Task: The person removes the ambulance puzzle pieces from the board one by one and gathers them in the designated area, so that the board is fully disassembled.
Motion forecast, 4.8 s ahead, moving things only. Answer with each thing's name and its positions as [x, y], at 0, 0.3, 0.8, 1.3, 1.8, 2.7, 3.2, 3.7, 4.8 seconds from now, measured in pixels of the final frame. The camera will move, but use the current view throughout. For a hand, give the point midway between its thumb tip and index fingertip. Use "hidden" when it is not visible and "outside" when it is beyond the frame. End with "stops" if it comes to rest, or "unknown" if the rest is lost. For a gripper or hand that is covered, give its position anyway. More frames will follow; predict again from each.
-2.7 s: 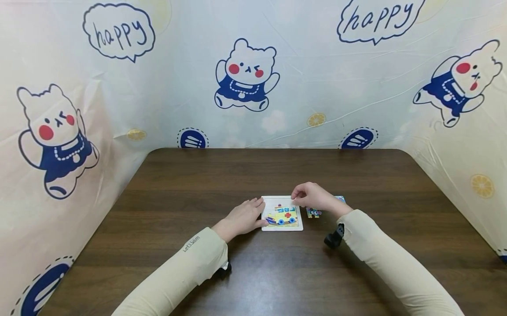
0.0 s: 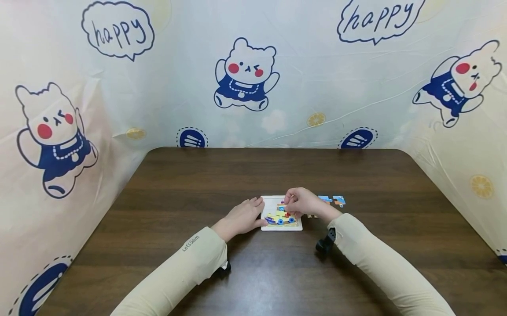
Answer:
yellow puzzle piece with red siren: [281, 211] [281, 210] [287, 207] [296, 205] [306, 203] [329, 212] stops
right hand: [278, 208] [278, 209] [284, 204] [293, 201] [304, 200] [325, 206] [325, 209] [323, 210] [305, 203]

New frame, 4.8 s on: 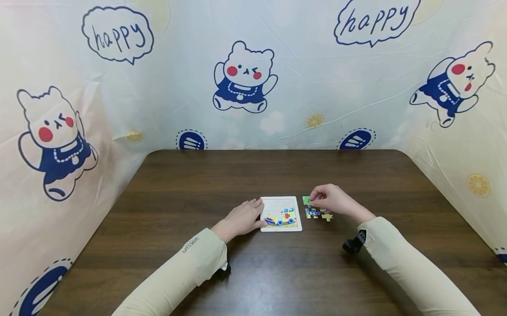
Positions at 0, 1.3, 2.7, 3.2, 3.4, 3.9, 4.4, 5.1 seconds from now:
puzzle piece with red cross: [288, 212] [288, 213] [288, 211] [296, 209] [302, 206] [316, 201] [328, 203] [341, 207]
right hand: [304, 204] [279, 215] [286, 211] [294, 206] [299, 203] [313, 199] [326, 200] [339, 204]

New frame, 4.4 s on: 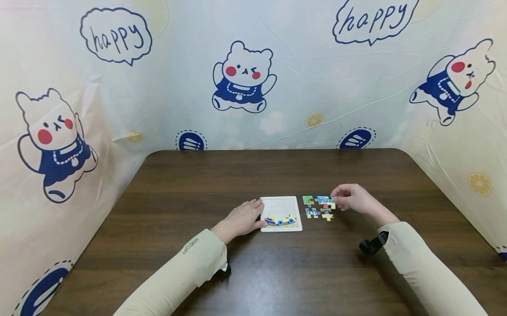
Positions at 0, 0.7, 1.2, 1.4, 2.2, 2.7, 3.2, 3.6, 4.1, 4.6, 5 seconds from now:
puzzle piece with red cross: [328, 203] [341, 207] [343, 212] stops
right hand: [326, 200] [339, 204] [339, 209] [339, 209] [338, 208] [324, 202] [301, 203] [283, 210] [268, 219] stops

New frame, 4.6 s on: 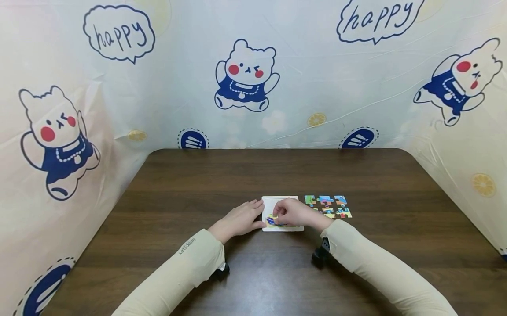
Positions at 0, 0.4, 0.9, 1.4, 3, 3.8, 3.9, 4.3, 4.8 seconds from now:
corner puzzle piece with blue bumper: [271, 221] [271, 221] [271, 220] [272, 219] [316, 224] [317, 226] stops
right hand: [268, 221] [268, 221] [268, 219] [270, 218] [315, 222] [314, 224] [314, 224] [314, 224] [306, 213]

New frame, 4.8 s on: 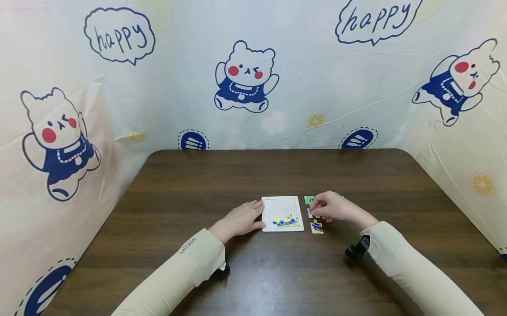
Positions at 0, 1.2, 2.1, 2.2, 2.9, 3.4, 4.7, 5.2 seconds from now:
yellow edge puzzle piece with front wheel: [282, 223] [282, 223] [282, 223] [282, 223] [282, 222] [283, 221] [308, 214] [327, 219]
right hand: [306, 213] [280, 219] [279, 222] [279, 221] [279, 218] [280, 219] [307, 212] [326, 215]

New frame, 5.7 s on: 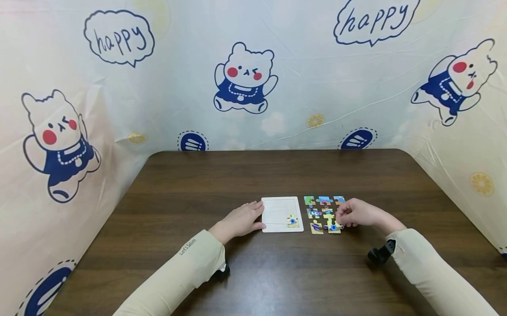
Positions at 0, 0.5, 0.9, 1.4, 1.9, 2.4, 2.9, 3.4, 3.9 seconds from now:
right hand: [330, 222] [329, 223] [330, 223] [325, 216] [307, 211] [294, 216] [287, 219] stops

